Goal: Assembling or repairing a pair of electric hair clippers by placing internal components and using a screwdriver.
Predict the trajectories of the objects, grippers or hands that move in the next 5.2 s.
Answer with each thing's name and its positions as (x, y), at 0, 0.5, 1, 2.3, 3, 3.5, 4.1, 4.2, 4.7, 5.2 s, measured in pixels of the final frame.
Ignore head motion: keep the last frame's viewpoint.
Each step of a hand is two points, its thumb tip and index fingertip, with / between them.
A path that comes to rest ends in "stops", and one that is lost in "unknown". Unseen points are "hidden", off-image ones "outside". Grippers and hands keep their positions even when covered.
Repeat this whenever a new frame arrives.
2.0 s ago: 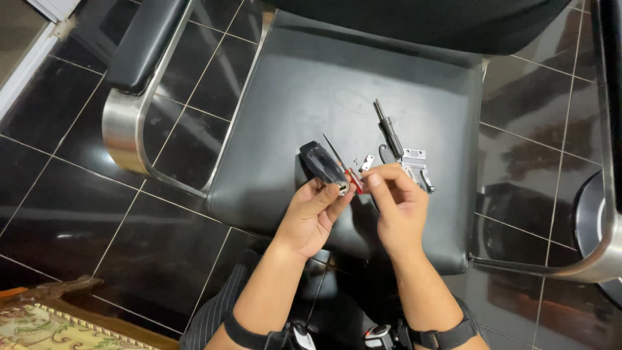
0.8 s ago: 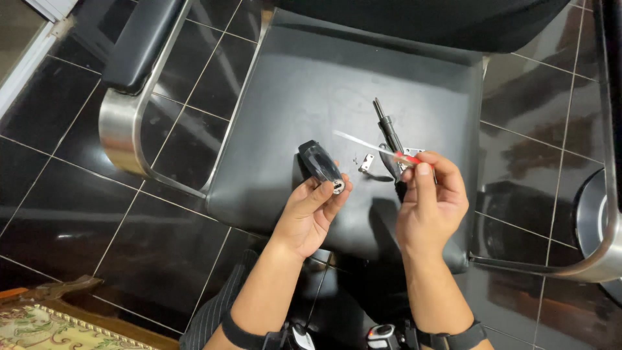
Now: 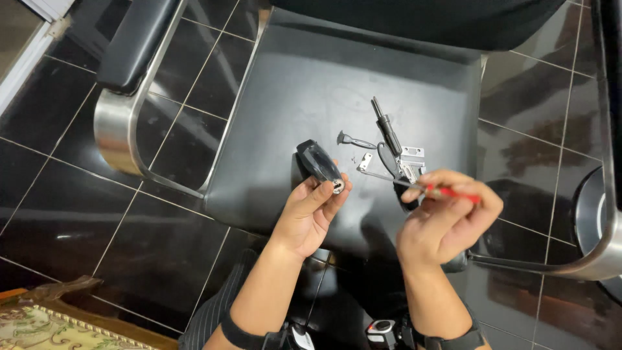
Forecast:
black hair clipper body: (320, 164) (318, 164) (319, 165) (320, 165) (320, 163) (303, 167) (301, 167) (298, 168) (293, 172) (287, 173)
red-handled screwdriver: (420, 187) (381, 227) (383, 227) (384, 228) (382, 220) (383, 200) (396, 190) (398, 186) (389, 173) (381, 168)
left hand: (328, 182)/(335, 168) (327, 181)/(335, 166) (329, 182)/(335, 167) (333, 185)/(336, 167) (338, 188)/(339, 165) (329, 185)/(325, 166) (304, 168)/(320, 165) (304, 168)/(320, 163) (311, 171)/(313, 162) (307, 171)/(309, 161)
right hand: (463, 197)/(460, 190) (396, 266)/(413, 239) (397, 265)/(414, 239) (402, 268)/(414, 236) (395, 253)/(417, 233) (412, 211)/(422, 203) (423, 190)/(433, 182) (426, 184)/(440, 175) (418, 175)/(423, 151) (411, 167)/(414, 149)

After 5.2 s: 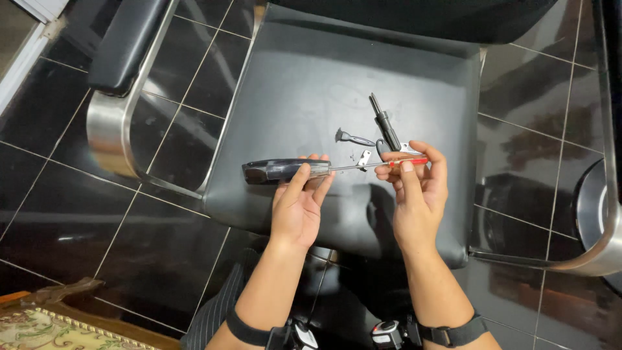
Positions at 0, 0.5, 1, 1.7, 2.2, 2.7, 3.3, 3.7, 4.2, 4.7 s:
right hand: (409, 162)/(412, 144) (409, 161)/(420, 145) (408, 159)/(410, 154) (414, 159)/(415, 156) (412, 168)/(412, 165) (408, 161)/(410, 165) (420, 163)/(404, 166) (417, 161)/(408, 169) (412, 157)/(405, 166) (417, 159)/(406, 164)

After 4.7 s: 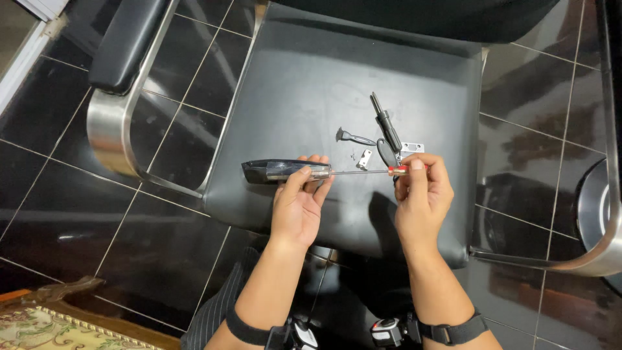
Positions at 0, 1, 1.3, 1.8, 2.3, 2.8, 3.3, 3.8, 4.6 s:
right hand: (417, 159)/(407, 164) (416, 167)/(403, 164) (413, 162)/(407, 167) (411, 158)/(406, 171) (410, 155)/(400, 178) (416, 162)/(400, 176) (416, 156)/(396, 169) (407, 156)/(402, 163) (405, 159)/(402, 168)

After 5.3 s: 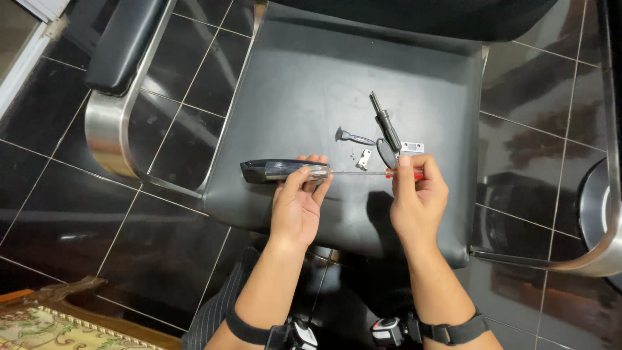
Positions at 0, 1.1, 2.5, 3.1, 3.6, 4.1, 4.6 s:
red-handled screwdriver: (377, 173) (377, 171) (376, 168) (376, 170) (376, 170) (384, 176) (382, 187)
right hand: (404, 157)/(399, 172) (403, 157)/(397, 175) (401, 159)/(399, 163) (402, 158)/(398, 168) (403, 159)/(399, 164) (406, 176)/(413, 171) (401, 188)/(408, 185)

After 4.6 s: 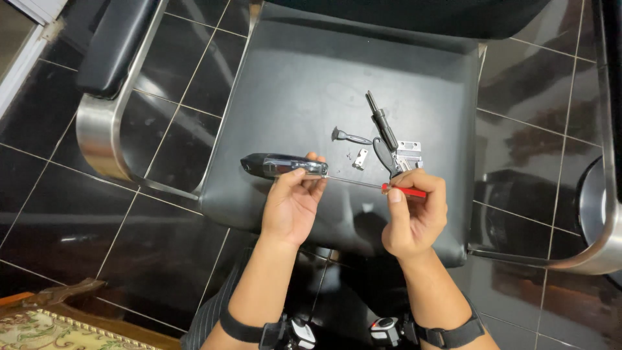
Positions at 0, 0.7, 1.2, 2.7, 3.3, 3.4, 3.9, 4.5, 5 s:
black hair clipper body: (284, 166) (281, 167) (282, 168) (290, 164) (296, 162) stops
red-handled screwdriver: (377, 186) (373, 186) (374, 185) (406, 182) (350, 184) (351, 181) (368, 181) (359, 188) (360, 189)
left hand: (301, 170)/(305, 159) (291, 162)/(301, 159) (293, 163)/(301, 160) (302, 166)/(300, 150) (303, 164)/(304, 149) (303, 164)/(305, 149) (296, 161)/(312, 151) (303, 164)/(313, 150) (303, 164)/(315, 150)
right hand: (397, 187)/(404, 183) (394, 185)/(398, 183) (395, 182)/(399, 183) (427, 158)/(416, 164) (342, 178)/(339, 168) (344, 177)/(345, 173) (349, 172)/(353, 170) (338, 181)/(346, 177) (342, 181)/(347, 177)

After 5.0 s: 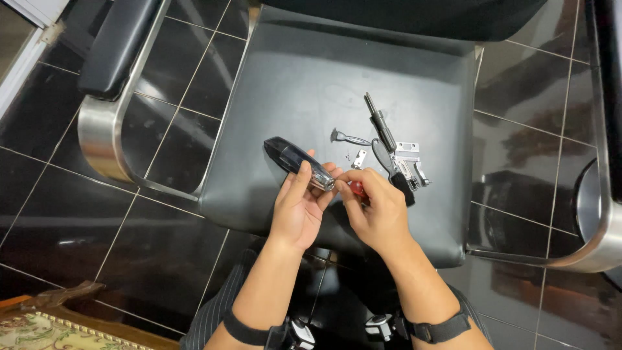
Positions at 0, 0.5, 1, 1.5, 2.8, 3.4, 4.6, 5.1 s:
black hair clipper body: (298, 162) (299, 162) (297, 163) (307, 166) stops
red-handled screwdriver: (359, 191) (362, 190) (359, 189) (371, 190) (370, 199) (369, 198) (374, 192) (376, 191)
left hand: (301, 165)/(314, 152) (304, 166)/(313, 154) (305, 165)/(311, 154) (307, 164)/(325, 161) (309, 167)/(331, 174) (307, 166)/(327, 170) (297, 164)/(322, 162) (302, 165)/(323, 164)
right hand: (340, 182)/(345, 178) (342, 185)/(349, 179) (348, 191)/(342, 179) (344, 191)/(344, 183) (344, 193)/(344, 185) (343, 193)/(344, 185) (357, 178)/(360, 177) (351, 179)/(354, 172)

